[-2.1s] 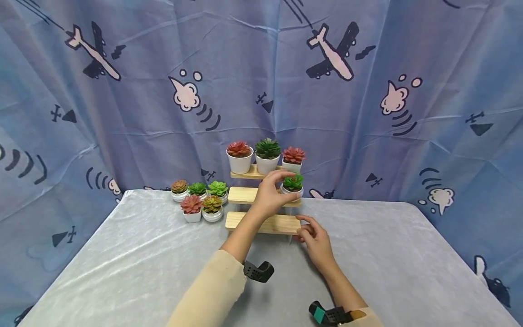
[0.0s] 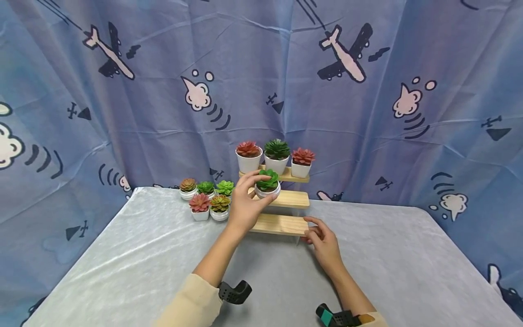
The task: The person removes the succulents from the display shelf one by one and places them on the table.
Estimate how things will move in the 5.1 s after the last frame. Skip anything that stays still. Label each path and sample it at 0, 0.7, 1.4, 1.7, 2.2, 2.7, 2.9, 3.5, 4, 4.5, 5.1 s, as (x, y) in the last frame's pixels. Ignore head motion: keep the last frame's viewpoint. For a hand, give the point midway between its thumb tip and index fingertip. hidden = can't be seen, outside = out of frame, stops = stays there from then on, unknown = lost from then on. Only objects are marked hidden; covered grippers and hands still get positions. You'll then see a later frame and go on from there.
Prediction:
small green succulent in ribbed white pot: (267, 184) (213, 186) (183, 194) (179, 194) (175, 199) (178, 203) stops
left hand: (282, 186) (227, 188) (198, 192) (193, 192) (187, 197) (191, 201) (193, 202) (193, 185) (236, 163) (260, 152) (258, 155)

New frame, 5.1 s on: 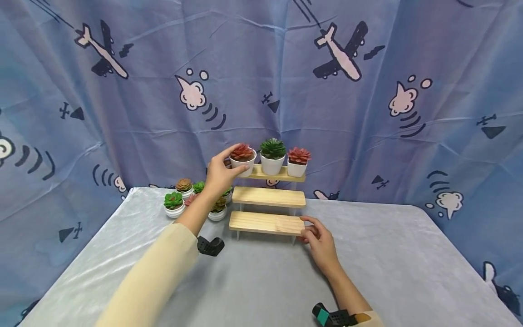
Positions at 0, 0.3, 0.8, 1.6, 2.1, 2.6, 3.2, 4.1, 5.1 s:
red succulent in round white pot: (243, 160) (240, 168) (220, 185) (213, 215) (214, 222) stops
left hand: (254, 155) (251, 164) (231, 183) (224, 212) (226, 219) (226, 220) (226, 190) (269, 152) (286, 148)

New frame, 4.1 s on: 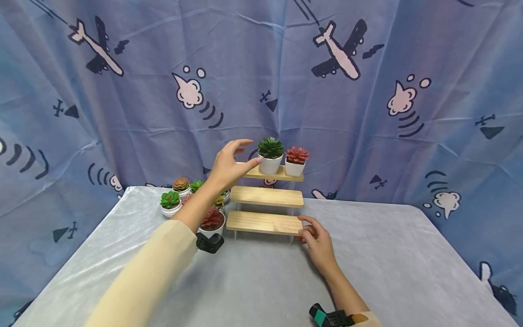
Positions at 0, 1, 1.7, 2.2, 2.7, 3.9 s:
dark green succulent in round white pot: (270, 155) (269, 157) (245, 166) (206, 191) (178, 200) (180, 223)
left hand: (267, 151) (284, 148) (258, 155) (220, 181) (191, 190) (195, 214)

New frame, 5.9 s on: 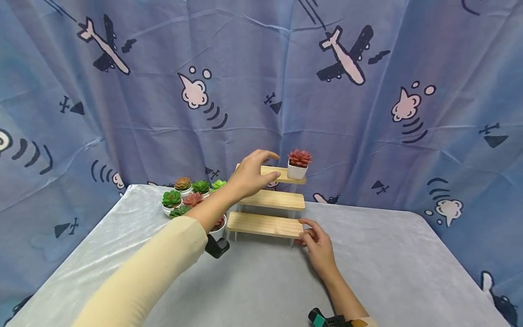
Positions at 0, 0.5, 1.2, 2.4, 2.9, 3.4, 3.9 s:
red succulent in square white pot: (298, 164) (298, 164) (299, 164) (245, 168) (181, 172) (142, 192) (145, 206)
left hand: (287, 166) (307, 160) (315, 162) (255, 168) (192, 171) (152, 190) (158, 206)

